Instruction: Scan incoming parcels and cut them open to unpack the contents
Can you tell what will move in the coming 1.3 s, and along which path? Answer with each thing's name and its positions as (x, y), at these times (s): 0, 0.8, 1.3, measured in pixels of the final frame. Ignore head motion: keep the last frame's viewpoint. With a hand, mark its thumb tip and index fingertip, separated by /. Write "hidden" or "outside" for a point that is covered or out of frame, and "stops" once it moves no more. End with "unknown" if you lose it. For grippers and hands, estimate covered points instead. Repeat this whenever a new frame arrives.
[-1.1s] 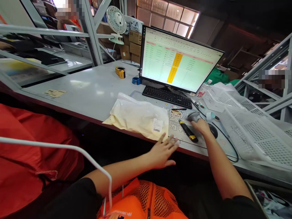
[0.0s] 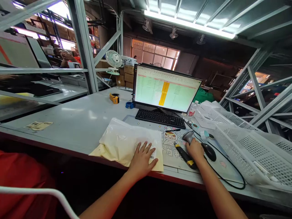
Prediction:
right hand: (187, 142)/(192, 140) (168, 126)/(171, 123) (175, 118)/(176, 114)

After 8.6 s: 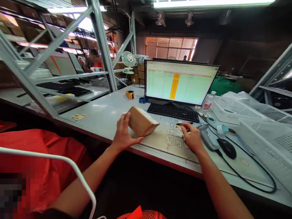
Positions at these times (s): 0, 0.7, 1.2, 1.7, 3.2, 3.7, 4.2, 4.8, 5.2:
grey handheld barcode scanner: (207, 137) (202, 129) (177, 117) (196, 121) hidden (204, 133) stops
small brown cardboard box: (142, 122) (161, 131) (160, 131) (160, 131) (160, 130) (155, 126) stops
black and yellow utility knife: (195, 149) (195, 149) (195, 149) (195, 149) (195, 149) (189, 144) (186, 127) (180, 135) (180, 135)
left hand: (141, 138)/(127, 114) (160, 144)/(148, 120) (160, 146)/(147, 120) (159, 146)/(147, 120) (157, 145)/(147, 120) (157, 128)/(149, 113) (156, 127)/(154, 113) (152, 135)/(151, 122) (152, 135)/(150, 121)
right hand: (182, 127)/(181, 125) (198, 132)/(202, 134) (182, 118)/(188, 128) (195, 126)/(200, 124) (179, 117)/(182, 113) (188, 148)/(188, 140) (181, 117)/(181, 113) (174, 124)/(170, 119) (173, 124)/(169, 119)

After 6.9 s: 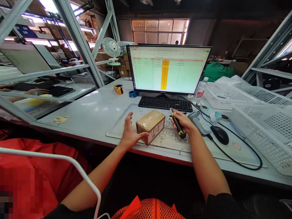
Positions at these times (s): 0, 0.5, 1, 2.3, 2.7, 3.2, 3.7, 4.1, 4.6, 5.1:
small brown cardboard box: (151, 126) (149, 122) (145, 124) (146, 122) (138, 123) (140, 122) (145, 120) (142, 121) stops
black and yellow utility knife: (178, 125) (173, 125) (169, 127) (167, 121) (155, 118) (160, 117) (164, 118) (168, 118) (197, 137) (189, 135)
left hand: (148, 132)/(133, 113) (148, 130)/(134, 114) (141, 134)/(134, 116) (140, 133)/(136, 116) (140, 132)/(135, 114) (140, 132)/(135, 113) (140, 132)/(135, 113) (140, 131)/(134, 113) (137, 115)/(136, 106) (142, 114)/(141, 116)
right hand: (172, 112)/(170, 108) (168, 114)/(168, 114) (161, 116)/(159, 118) (165, 122)/(164, 118) (140, 122)/(141, 122) (149, 121)/(148, 120) (166, 118)/(170, 118) (153, 117)/(154, 118) (177, 129)/(177, 124) (145, 117)/(148, 120)

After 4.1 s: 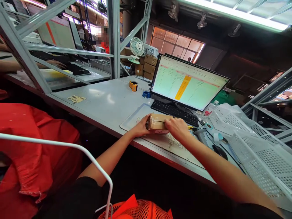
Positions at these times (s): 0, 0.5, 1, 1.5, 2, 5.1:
small brown cardboard box: (159, 123) (159, 124) (158, 125) (157, 123) (159, 123) (232, 157)
black and yellow utility knife: (190, 128) (204, 151) (197, 146) stops
left hand: (156, 132)/(152, 114) (158, 117)/(156, 109) (159, 117)/(157, 118) (159, 109)/(155, 112) (161, 125)/(160, 122) unknown
right hand: (171, 123)/(170, 124) (185, 140)/(185, 135) (163, 121)/(164, 124) (163, 124)/(162, 121) (163, 131)/(161, 130) (253, 155)/(243, 137)

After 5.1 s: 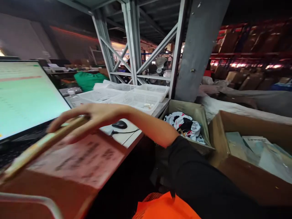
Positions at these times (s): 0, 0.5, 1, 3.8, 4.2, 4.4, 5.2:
grey handheld barcode scanner: (97, 134) (97, 134) (97, 134) (97, 134) (92, 136) (97, 133) (58, 158)
round white container: hidden hidden outside outside outside (5, 200) (30, 197)
right hand: (72, 144)/(58, 135) (223, 101)/(215, 99) (97, 126)/(98, 126) (85, 136)/(86, 131) (75, 139)/(81, 129) (94, 142)/(98, 134) (55, 171)/(61, 167)

